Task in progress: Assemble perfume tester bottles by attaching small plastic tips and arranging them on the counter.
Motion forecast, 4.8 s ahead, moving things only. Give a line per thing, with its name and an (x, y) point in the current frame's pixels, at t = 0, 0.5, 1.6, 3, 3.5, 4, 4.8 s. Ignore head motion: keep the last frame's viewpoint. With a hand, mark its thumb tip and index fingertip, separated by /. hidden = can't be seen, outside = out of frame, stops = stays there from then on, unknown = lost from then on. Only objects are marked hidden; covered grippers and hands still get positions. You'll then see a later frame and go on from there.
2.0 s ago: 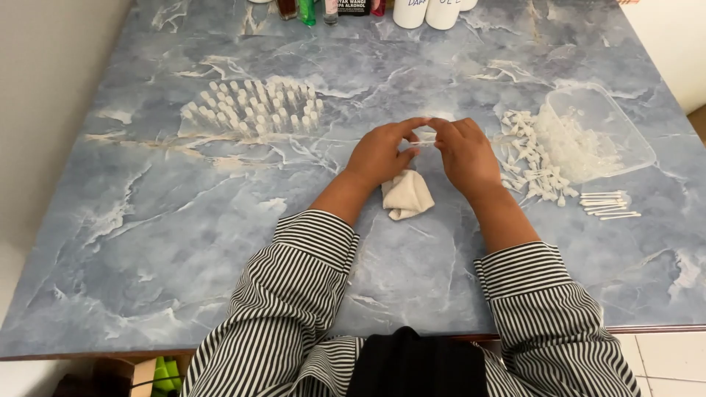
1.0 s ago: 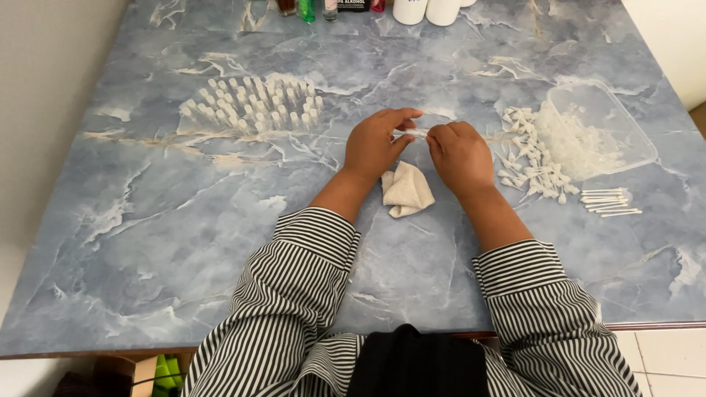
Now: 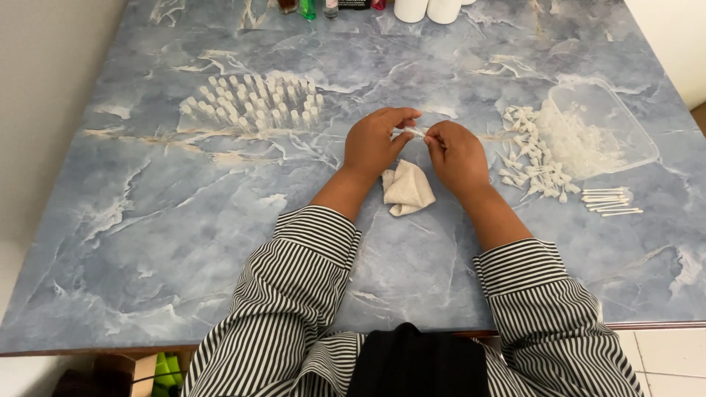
small clear tester vial: (404, 130) (404, 130) (407, 131) (390, 114) (398, 115) (414, 124) (412, 122)
left hand: (412, 136)/(416, 114) (409, 137)/(415, 118) (411, 134)/(418, 125) (395, 121)/(395, 109) (405, 123)/(405, 108) (417, 126)/(417, 113) (412, 128)/(413, 111)
right hand: (426, 137)/(430, 138) (423, 143)/(426, 144) (429, 138)/(435, 139) (436, 140)/(439, 140) (415, 146)/(417, 133) (422, 139)/(419, 115) (423, 140)/(420, 118)

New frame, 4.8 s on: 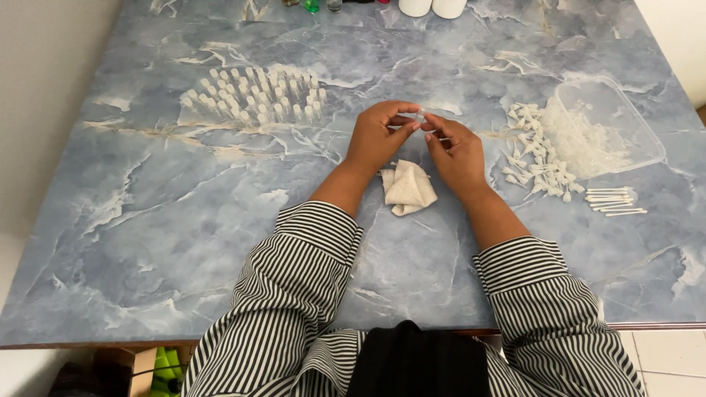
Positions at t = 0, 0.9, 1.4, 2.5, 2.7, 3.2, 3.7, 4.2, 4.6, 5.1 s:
small clear tester vial: (418, 118) (407, 131) (401, 130) hidden hidden hidden hidden hidden hidden hidden
white plastic spray tip: hidden hidden hidden hidden (508, 120) (487, 116) (421, 136) (427, 126) (415, 131) (420, 124)
left hand: (418, 124)/(419, 106) (407, 143)/(408, 122) (387, 133)/(402, 107) (517, 129)/(528, 123) (521, 122)/(524, 111) (488, 118)/(495, 107) (422, 139)/(422, 125) (425, 127)/(425, 117) stops
right hand: (428, 136)/(426, 113) (418, 151)/(414, 131) (433, 140)/(430, 125) (518, 130)/(519, 130) (521, 122)/(523, 124) (489, 117)/(491, 113) (429, 135)/(429, 132) (438, 125)/(438, 124) (439, 126)/(437, 126) (434, 128)/(431, 129)

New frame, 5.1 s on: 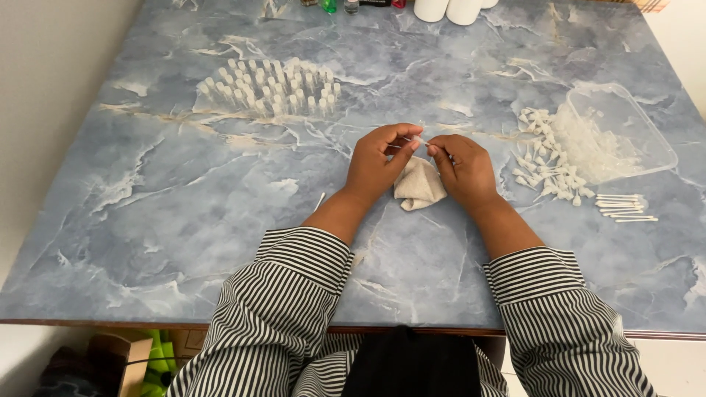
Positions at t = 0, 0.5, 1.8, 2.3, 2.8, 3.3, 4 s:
left hand: (419, 143)/(420, 128) (413, 138)/(416, 121) (412, 146)/(414, 120) (417, 143)/(417, 118) (425, 151)/(426, 132) (416, 149)/(419, 125) (406, 146)/(409, 126)
right hand: (431, 144)/(428, 145) (428, 149)/(427, 147) (433, 140)/(435, 133) (423, 145)/(423, 139) (428, 144)/(429, 136) (436, 135)/(436, 134) (411, 170)/(408, 162)

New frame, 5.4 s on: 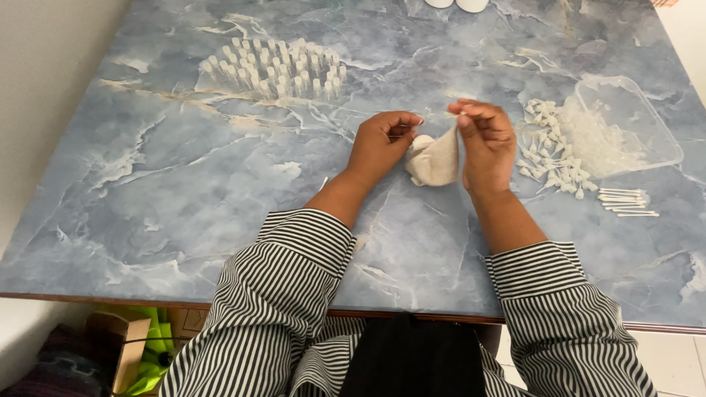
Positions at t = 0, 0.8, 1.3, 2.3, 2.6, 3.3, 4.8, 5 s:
white cotton swab: hidden (430, 124) (426, 126) (409, 170) stops
white cloth: (434, 159) (418, 170) (418, 170) (418, 170) (419, 168) (420, 158) (415, 157) (421, 149)
white plastic spray tip: (417, 122) (407, 113) (412, 119) (396, 109) (405, 114) hidden hidden hidden
left hand: (415, 134)/(419, 119) (406, 115)/(404, 110) (416, 121)/(411, 112) (399, 113)/(397, 103) (406, 118)/(405, 105) (415, 142)/(417, 109) (411, 134)/(413, 109) (416, 138)/(416, 115)
right hand: (461, 114)/(465, 112) (434, 131)/(438, 114) (428, 131)/(430, 132) (409, 157)/(411, 147) (432, 154)/(435, 147) (435, 139)/(435, 129) (430, 140)/(429, 130) (437, 135)/(436, 117)

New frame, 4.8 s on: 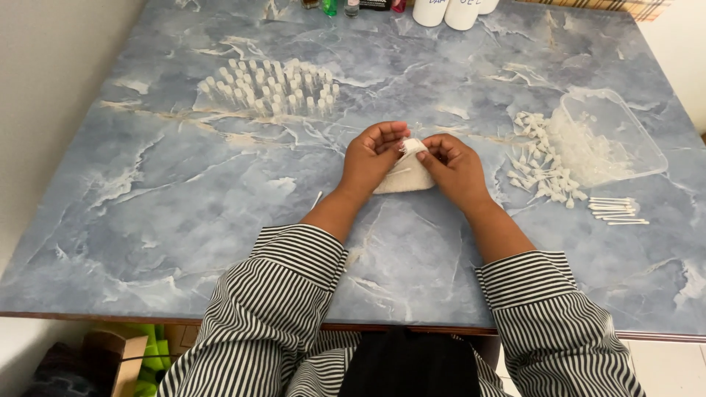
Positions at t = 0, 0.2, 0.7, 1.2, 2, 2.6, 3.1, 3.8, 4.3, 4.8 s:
small clear tester vial: hidden hidden hidden hidden hidden hidden (406, 126) (413, 115) (426, 115) (419, 114)
white plastic spray tip: hidden hidden hidden (402, 141) (417, 137) (430, 110) (412, 123) (429, 114) (433, 106) (425, 107)
left hand: (402, 148)/(403, 124) (407, 151)/(407, 130) (413, 150)/(410, 130) (407, 144)/(406, 118) (420, 150)/(419, 113) (414, 140)/(414, 111) (409, 139)/(412, 115) (414, 117)/(414, 93) (422, 123)/(419, 93) (419, 120)/(416, 104)
right hand: (421, 154)/(420, 144) (427, 148)/(426, 132) (414, 153)/(413, 145) (406, 169)/(412, 148) (422, 137)/(421, 130) (430, 113)/(434, 108) (414, 130)/(414, 126) (430, 120)/(438, 110) (432, 113)/(443, 103) (423, 119)/(433, 109)

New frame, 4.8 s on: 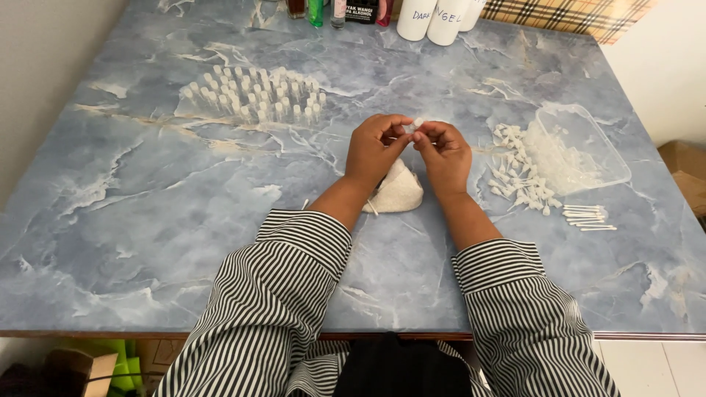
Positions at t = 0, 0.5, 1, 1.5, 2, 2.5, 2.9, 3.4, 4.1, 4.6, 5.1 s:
right hand: (416, 134)/(425, 125) (424, 130)/(436, 110) (421, 132)/(419, 125) (424, 130)/(427, 117) (413, 137)/(417, 124) (423, 132)/(427, 119) (418, 135)/(424, 125) (418, 135)/(418, 126) (424, 130)/(429, 117) (412, 136)/(418, 124) (416, 133)/(419, 122)

